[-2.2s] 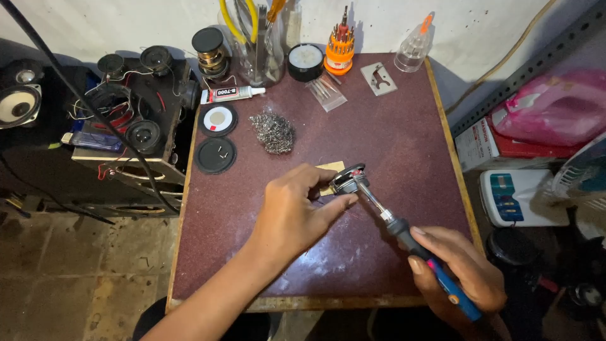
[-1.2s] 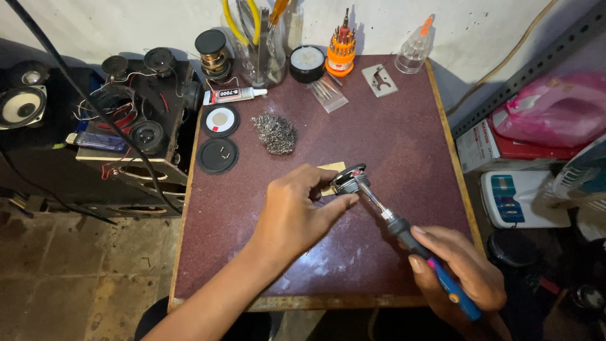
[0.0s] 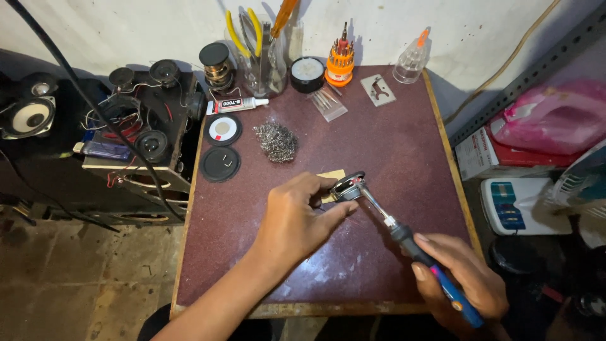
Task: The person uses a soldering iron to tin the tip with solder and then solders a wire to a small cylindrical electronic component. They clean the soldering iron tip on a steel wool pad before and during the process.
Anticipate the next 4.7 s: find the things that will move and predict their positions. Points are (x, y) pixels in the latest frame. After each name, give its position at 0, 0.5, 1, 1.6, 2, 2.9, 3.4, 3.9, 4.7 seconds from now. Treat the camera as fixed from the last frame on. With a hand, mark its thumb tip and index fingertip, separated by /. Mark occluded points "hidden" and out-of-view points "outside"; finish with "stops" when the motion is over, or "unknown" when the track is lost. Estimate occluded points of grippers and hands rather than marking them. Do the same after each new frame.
blue-handled soldering iron: (421, 257) (418, 257) (417, 256) (418, 257) (418, 257) (439, 196) (433, 194) (433, 196) (468, 188)
small round speaker driver: (347, 187) (349, 187) (349, 186) (349, 187) (349, 186) (355, 189) (360, 177) (354, 174) (352, 170)
left hand: (354, 207)/(339, 185) (354, 206)/(339, 186) (354, 206)/(340, 185) (354, 206)/(340, 185) (354, 206)/(339, 186) (340, 193)/(344, 171) (346, 180)/(358, 156) (334, 181)/(356, 150) (358, 204)/(354, 141)
right hand: (417, 268)/(418, 240) (413, 267)/(412, 240) (414, 265)/(413, 239) (413, 265)/(413, 239) (412, 264)/(412, 240) (417, 213)/(427, 181) (412, 203)/(420, 177) (411, 204)/(418, 178) (455, 193)/(464, 167)

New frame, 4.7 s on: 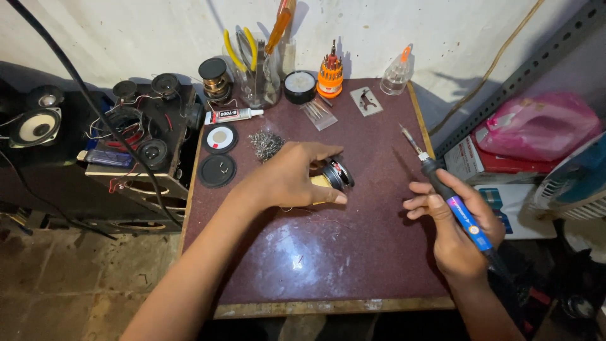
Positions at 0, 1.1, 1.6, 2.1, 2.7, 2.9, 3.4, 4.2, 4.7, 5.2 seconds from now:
blue-handled soldering iron: (445, 190) (406, 183) (346, 183) (360, 177) (363, 180) (394, 153) (399, 121) (388, 129) (420, 122) (419, 126)
steel wool pad: (265, 145) (265, 145) (265, 145) (265, 145) (265, 145) (265, 145) (275, 144) (289, 149) (280, 142) (278, 131)
blue solder wire spool: hidden hidden (284, 193) (280, 215) (285, 217) (289, 209) stops
left hand: (344, 206)/(341, 148) (296, 188)/(299, 190) (301, 195)/(301, 194) (309, 198)/(316, 200) (311, 201)/(317, 198) (260, 162)/(271, 151) (279, 159)/(274, 123) (291, 163)/(290, 130) (283, 162)/(280, 124) (268, 139)/(270, 106)
right hand: (433, 195)/(441, 171) (367, 199)/(384, 172) (323, 197)/(318, 176) (333, 190)/(334, 167) (334, 193)/(335, 171) (384, 158)/(381, 132) (400, 105)/(379, 112) (385, 116)/(370, 119) (423, 107)/(398, 113) (422, 111)/(397, 114)

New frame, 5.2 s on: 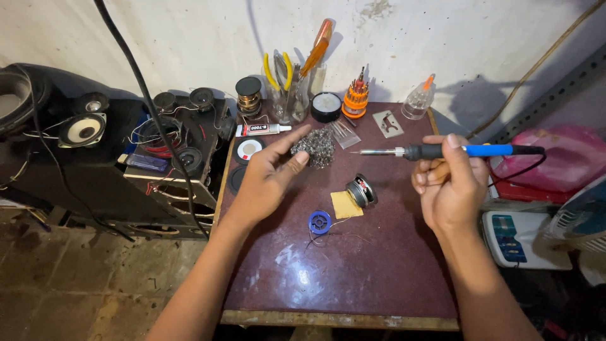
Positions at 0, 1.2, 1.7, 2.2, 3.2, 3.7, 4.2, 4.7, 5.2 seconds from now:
blue-handled soldering iron: (447, 152) (440, 155) (416, 159) (436, 152) (426, 155) (438, 152) (474, 174) (468, 184) (449, 152)
steel wool pad: (315, 148) (317, 150) (325, 159) (318, 155) (324, 159) (302, 156) (297, 142) stops
blue solder wire spool: (320, 223) (320, 223) (320, 223) (320, 223) (320, 223) (320, 223) (320, 223) (314, 225) (319, 190)
left hand: (306, 155)/(308, 125) (316, 164)/(307, 135) (320, 165)/(320, 145) (311, 162)/(310, 144) (314, 165)/(316, 148) (300, 166)/(301, 141) (329, 196)/(331, 186) (343, 219)/(346, 216) (341, 180)/(343, 175)
right hand: (452, 138)/(425, 139) (440, 146)/(423, 142) (416, 150)/(402, 147) (440, 142)/(421, 139) (426, 146)/(409, 145) (440, 146)/(424, 140) (465, 169)/(463, 165) (459, 179)/(457, 176) (443, 144)/(438, 148)

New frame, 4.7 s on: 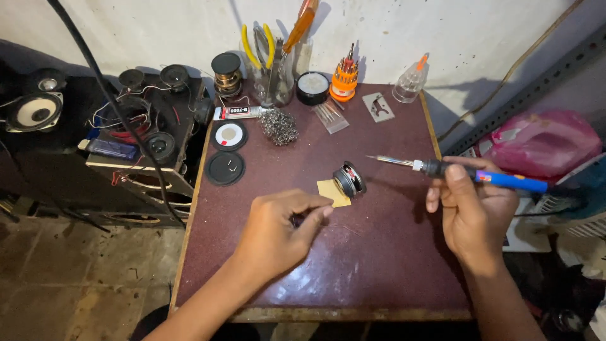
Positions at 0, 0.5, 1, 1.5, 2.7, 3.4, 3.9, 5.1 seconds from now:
blue-handled soldering iron: (461, 173) (443, 138) (450, 142) (458, 143) (446, 164) (436, 164) stops
blue solder wire spool: (297, 219) (302, 180) (300, 180) (301, 186) (307, 182) stops
left hand: (328, 211)/(332, 209) (327, 169)/(329, 164) (329, 169)/(329, 167) (328, 171)/(331, 172) stops
right hand: (452, 167)/(450, 165) (436, 130)/(431, 134) (439, 139)/(439, 135) (456, 140)/(448, 134) (436, 162)/(438, 161) (425, 160)/(430, 159) stops

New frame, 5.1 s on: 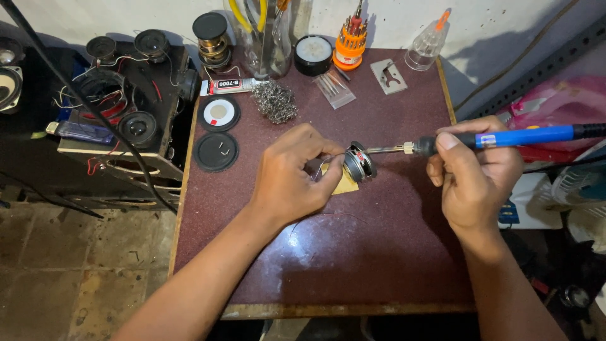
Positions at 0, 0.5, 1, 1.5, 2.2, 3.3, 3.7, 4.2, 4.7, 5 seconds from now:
blue-handled soldering iron: (458, 142) (460, 142) (458, 142) (458, 141) (459, 141) (457, 140) (459, 141) (468, 156) (451, 199) (444, 202)
right hand: (445, 137)/(451, 139) (447, 136)/(454, 138) (446, 135)/(451, 139) (445, 135)/(453, 137) (446, 135)/(448, 139) (445, 134)/(448, 136) (448, 135)/(452, 138) (443, 145)/(457, 146) (429, 189)/(434, 169) (423, 189)/(428, 178)

